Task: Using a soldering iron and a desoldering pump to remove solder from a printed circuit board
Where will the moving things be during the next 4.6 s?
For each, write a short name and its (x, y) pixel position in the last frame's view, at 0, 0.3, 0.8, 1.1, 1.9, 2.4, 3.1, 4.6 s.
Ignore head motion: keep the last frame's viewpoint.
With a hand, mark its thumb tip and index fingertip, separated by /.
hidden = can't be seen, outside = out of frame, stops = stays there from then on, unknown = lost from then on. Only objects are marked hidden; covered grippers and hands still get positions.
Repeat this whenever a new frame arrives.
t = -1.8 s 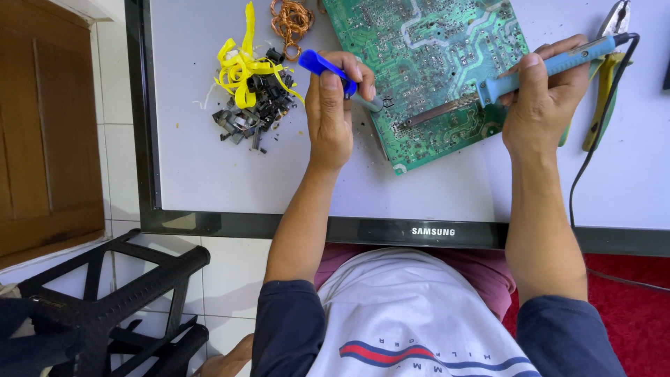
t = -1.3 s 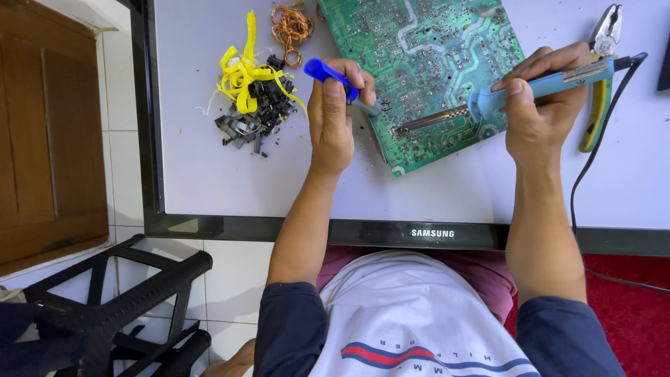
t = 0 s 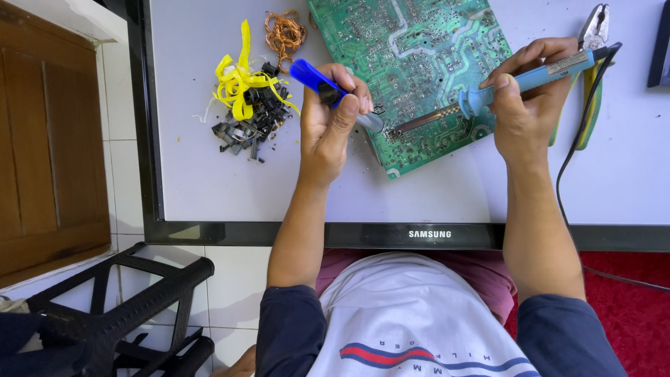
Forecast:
light blue soldering iron: (487, 96) (487, 97) (487, 93) (502, 90) (492, 88) (488, 97) (478, 103) (520, 83)
blue desoldering pump: (335, 96) (342, 97) (350, 97) (357, 101) (333, 90) (337, 106) (349, 78) (373, 106)
left hand: (352, 98)/(350, 88) (361, 100)/(359, 88) (370, 100)/(365, 90) (377, 105)/(373, 93) (353, 95)/(355, 84) (322, 106)/(356, 123) (349, 78)/(372, 81) (398, 122)/(393, 106)
right hand: (503, 72)/(530, 59) (504, 74)/(529, 59) (502, 69)/(524, 54) (521, 63)/(541, 54) (511, 61)/(528, 53) (505, 66)/(530, 59) (484, 85)/(513, 78) (551, 44)/(559, 60)

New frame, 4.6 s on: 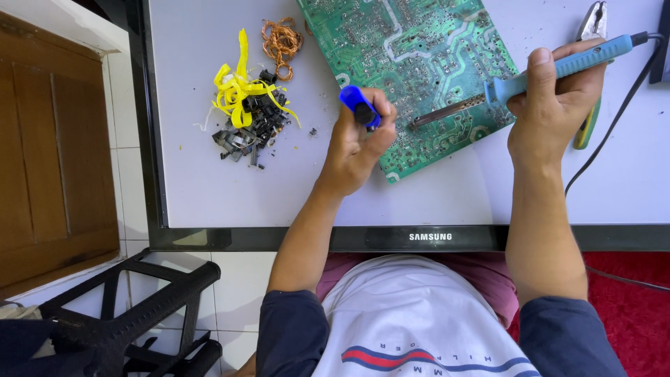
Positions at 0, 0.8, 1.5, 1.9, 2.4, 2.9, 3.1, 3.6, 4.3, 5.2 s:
light blue soldering iron: (514, 86) (505, 90) (495, 110) (496, 116) (501, 109) (543, 89) (532, 90) (493, 101) (489, 118) (487, 91)
blue desoldering pump: (366, 114) (343, 111) (351, 102) (346, 112) (366, 115) (375, 119) (368, 115) (330, 124) (349, 97) (338, 102)
left hand: (391, 129)/(386, 113) (347, 128)/(361, 114) (350, 105)/(374, 115) (336, 110)/(362, 109) (362, 114)/(381, 117) (397, 124)/(402, 118) (390, 118)/(392, 110) (299, 146)/(348, 139) (352, 101)/(370, 103) (338, 102)/(358, 107)
right hand: (543, 47)/(552, 62) (532, 51)/(544, 64) (507, 86)/(531, 77) (504, 98)/(530, 80) (513, 95)/(538, 72) (581, 56)/(595, 58) (569, 50)/(588, 57) (522, 52)/(531, 56) (502, 85)/(522, 80) (508, 55)/(517, 69)

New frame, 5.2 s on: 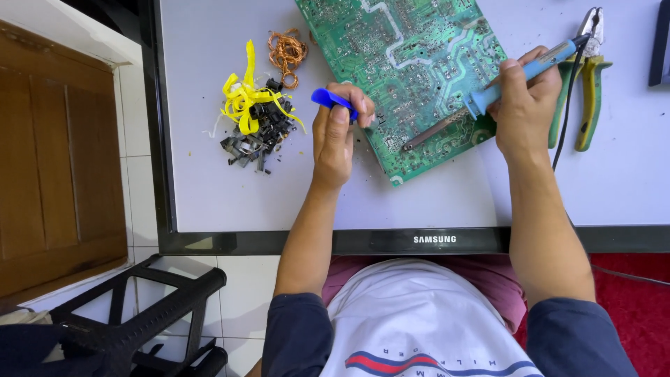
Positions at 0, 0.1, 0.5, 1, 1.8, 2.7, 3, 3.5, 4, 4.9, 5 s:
light blue soldering iron: (489, 95) (487, 97) (488, 97) (485, 100) (487, 98) (493, 96) (488, 98) (494, 96) (488, 98) (468, 84) (456, 77)
right hand: (509, 60)/(518, 74) (507, 62)/(516, 73) (509, 61)/(518, 70) (502, 63)/(511, 74) (506, 64)/(514, 74) (513, 62)/(520, 70) (508, 62)/(517, 70) (515, 61)/(523, 68) (511, 63)/(519, 70) (487, 38)/(497, 51) (468, 29)/(481, 42)

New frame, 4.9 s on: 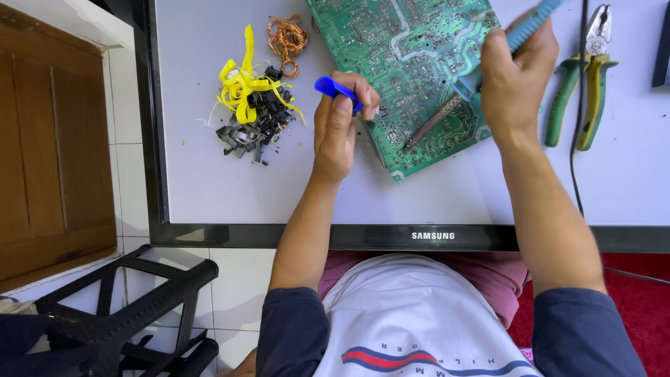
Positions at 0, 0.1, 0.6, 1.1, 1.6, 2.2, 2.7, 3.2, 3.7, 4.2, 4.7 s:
light blue soldering iron: (474, 79) (462, 71) (451, 62) (485, 86) (497, 92) (508, 96) (529, 85) (540, 81) (543, 76) (553, 72) (529, 62)
blue desoldering pump: (345, 96) (345, 96) (345, 95) (344, 95) (342, 95) (356, 108) (383, 114) (355, 106) (365, 126) (371, 100) (350, 97)
left hand: (346, 99)/(367, 104) (346, 97)/(367, 104) (345, 96)/(366, 103) (345, 96)/(366, 103) (343, 96)/(362, 102) (345, 99)/(366, 108) (391, 127)/(401, 117) (375, 107)/(373, 99) (353, 157)/(380, 141) (374, 105)/(395, 110) (349, 98)/(365, 98)
right hand: (496, 32)/(505, 46) (477, 21)/(490, 36) (456, 15)/(470, 35) (506, 45)/(515, 58) (524, 53)/(528, 64) (532, 60)/(542, 69) (562, 49)/(568, 59) (576, 43)/(580, 59) (578, 40)/(584, 57) (602, 33)/(597, 57) (568, 35)/(571, 51)

